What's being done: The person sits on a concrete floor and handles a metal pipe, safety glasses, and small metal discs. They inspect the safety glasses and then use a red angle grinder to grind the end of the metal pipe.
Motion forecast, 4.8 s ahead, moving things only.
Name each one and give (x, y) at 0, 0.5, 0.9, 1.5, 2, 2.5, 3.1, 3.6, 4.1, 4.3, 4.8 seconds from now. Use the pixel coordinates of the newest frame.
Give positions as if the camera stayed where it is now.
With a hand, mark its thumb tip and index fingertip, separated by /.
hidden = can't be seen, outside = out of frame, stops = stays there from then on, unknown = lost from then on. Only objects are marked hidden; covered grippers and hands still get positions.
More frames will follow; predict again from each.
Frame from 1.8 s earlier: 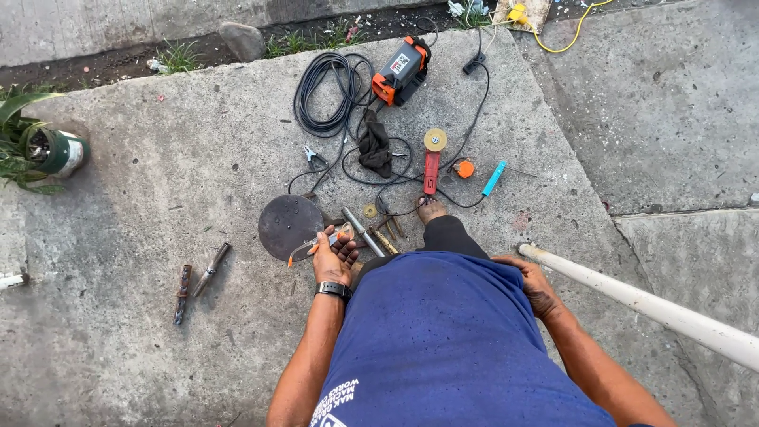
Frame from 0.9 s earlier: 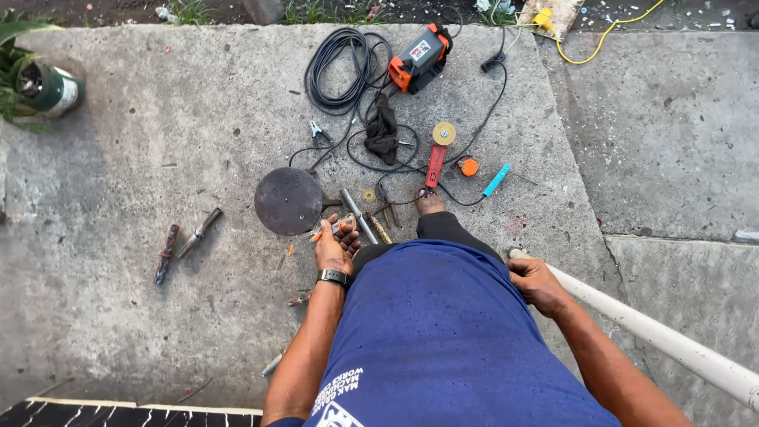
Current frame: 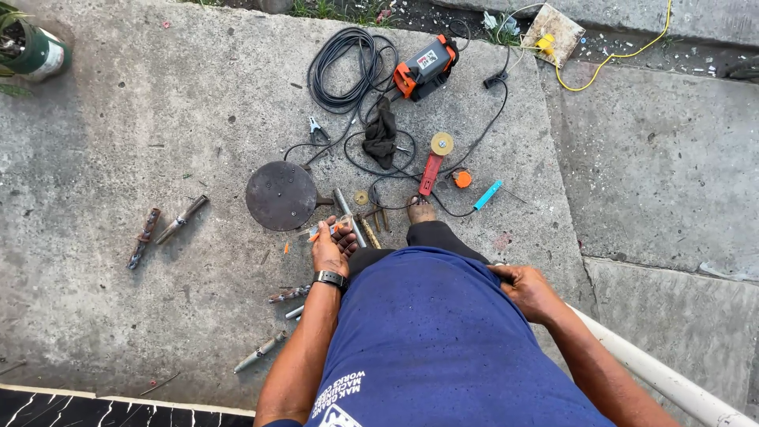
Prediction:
clear safety glasses with orange tips: (330, 230) (329, 224) (331, 221) (328, 228) (328, 236) (327, 248) (336, 208) (345, 171) (350, 188) (353, 209) (368, 206)
left hand: (320, 223)/(334, 218) (319, 217)/(334, 213) (320, 216)/(334, 212) (318, 224)/(332, 220) (318, 231)/(333, 227) (319, 244)/(331, 242) (341, 216)/(346, 219) (343, 185)/(343, 185) unknown
right hand: (496, 285)/(481, 271) (501, 286)/(481, 267) (496, 284)/(487, 272) (483, 284)/(488, 279) (489, 291)/(485, 283) (464, 279)/(467, 278) (395, 242)/(400, 241) (353, 187)/(348, 182) (357, 198)/(357, 196) (361, 204)/(361, 200) (381, 196)/(381, 195)

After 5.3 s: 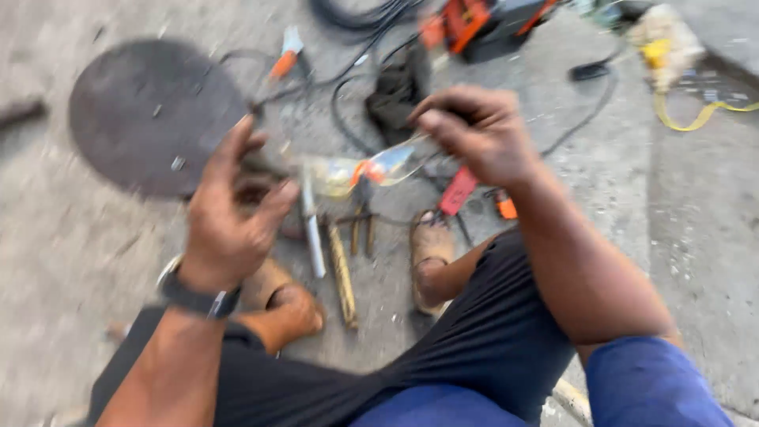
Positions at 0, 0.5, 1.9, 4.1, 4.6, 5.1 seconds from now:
clear safety glasses with orange tips: (359, 171) (365, 172) (361, 182) (394, 104) (385, 117) (369, 132)
left hand: (289, 189)/(245, 126) (299, 162)/(298, 138) (290, 193)/(288, 183) unknown
right hand: (421, 121)/(413, 121) (418, 116)/(416, 121) (406, 125)/(404, 125) (426, 89)/(429, 86) (413, 93)/(422, 93) (396, 114)/(401, 106)

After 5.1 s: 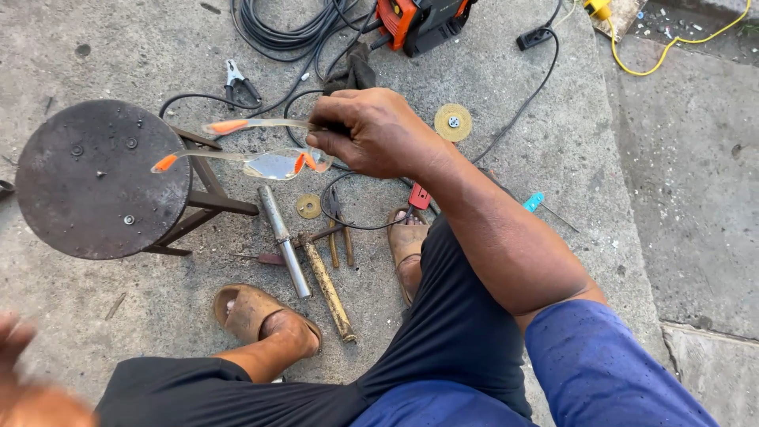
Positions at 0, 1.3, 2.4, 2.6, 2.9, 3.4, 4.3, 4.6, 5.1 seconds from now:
clear safety glasses with orange tips: (288, 161) (279, 209) (287, 218) (286, 218) (287, 217) (288, 216) (295, 212) stops
left hand: (65, 375)/(7, 319) (199, 224)/(198, 216) (212, 238)/(210, 223) (215, 237)/(213, 221) (220, 235)/(220, 219) (222, 237)/(225, 222) (238, 238)/(238, 223) (246, 240)/(245, 228) (245, 239)/(242, 226)
right hand: (309, 139)/(315, 129) (304, 161)/(316, 160) (318, 156)/(327, 156) (325, 153)/(327, 148) (329, 147)/(334, 147) (335, 149)/(336, 147) (334, 153)/(335, 141) (335, 150)/(338, 142) (336, 143)/(337, 140)

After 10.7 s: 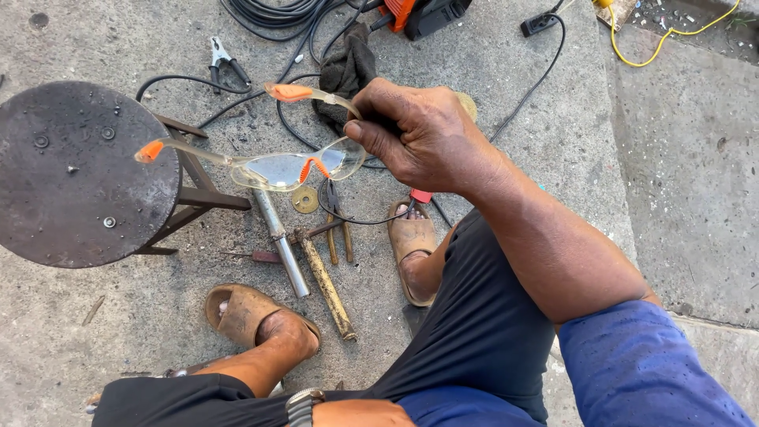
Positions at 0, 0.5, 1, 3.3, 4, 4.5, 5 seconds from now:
clear safety glasses with orange tips: (299, 166) (299, 163) (301, 169) (289, 193) (302, 203) (293, 219) (293, 225)
right hand: (349, 129)/(356, 123) (348, 132)/(357, 129) (347, 134)/(359, 130) (322, 155)/(335, 150) (343, 163)/(348, 152) (344, 171)/(346, 159) (350, 168)/(344, 154)

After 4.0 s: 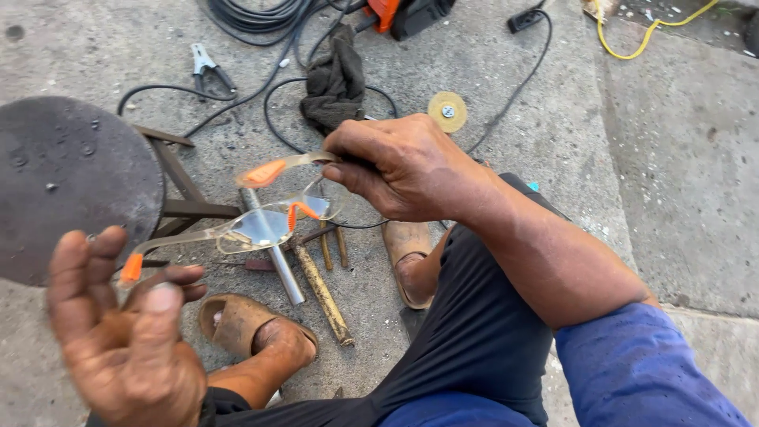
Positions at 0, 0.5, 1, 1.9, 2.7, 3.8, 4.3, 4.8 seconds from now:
clear safety glasses with orange tips: (285, 216) (277, 232) (277, 238) (282, 241) (285, 242) (282, 257) (284, 253) (277, 259)
left hand: (165, 297)/(74, 246) (192, 293)/(149, 243) (195, 290)/(180, 254) (196, 291)/(190, 267) (206, 293)/(200, 268) (192, 295)/(186, 274) (206, 294)/(199, 270) (194, 307)/(195, 277)
right hand: (326, 173)/(331, 161) (327, 181)/(330, 168) (334, 177)/(328, 162) (333, 174)/(333, 160) (336, 169)/(333, 156) (333, 173)/(335, 170) (341, 165)/(343, 161) (336, 177)/(336, 168)

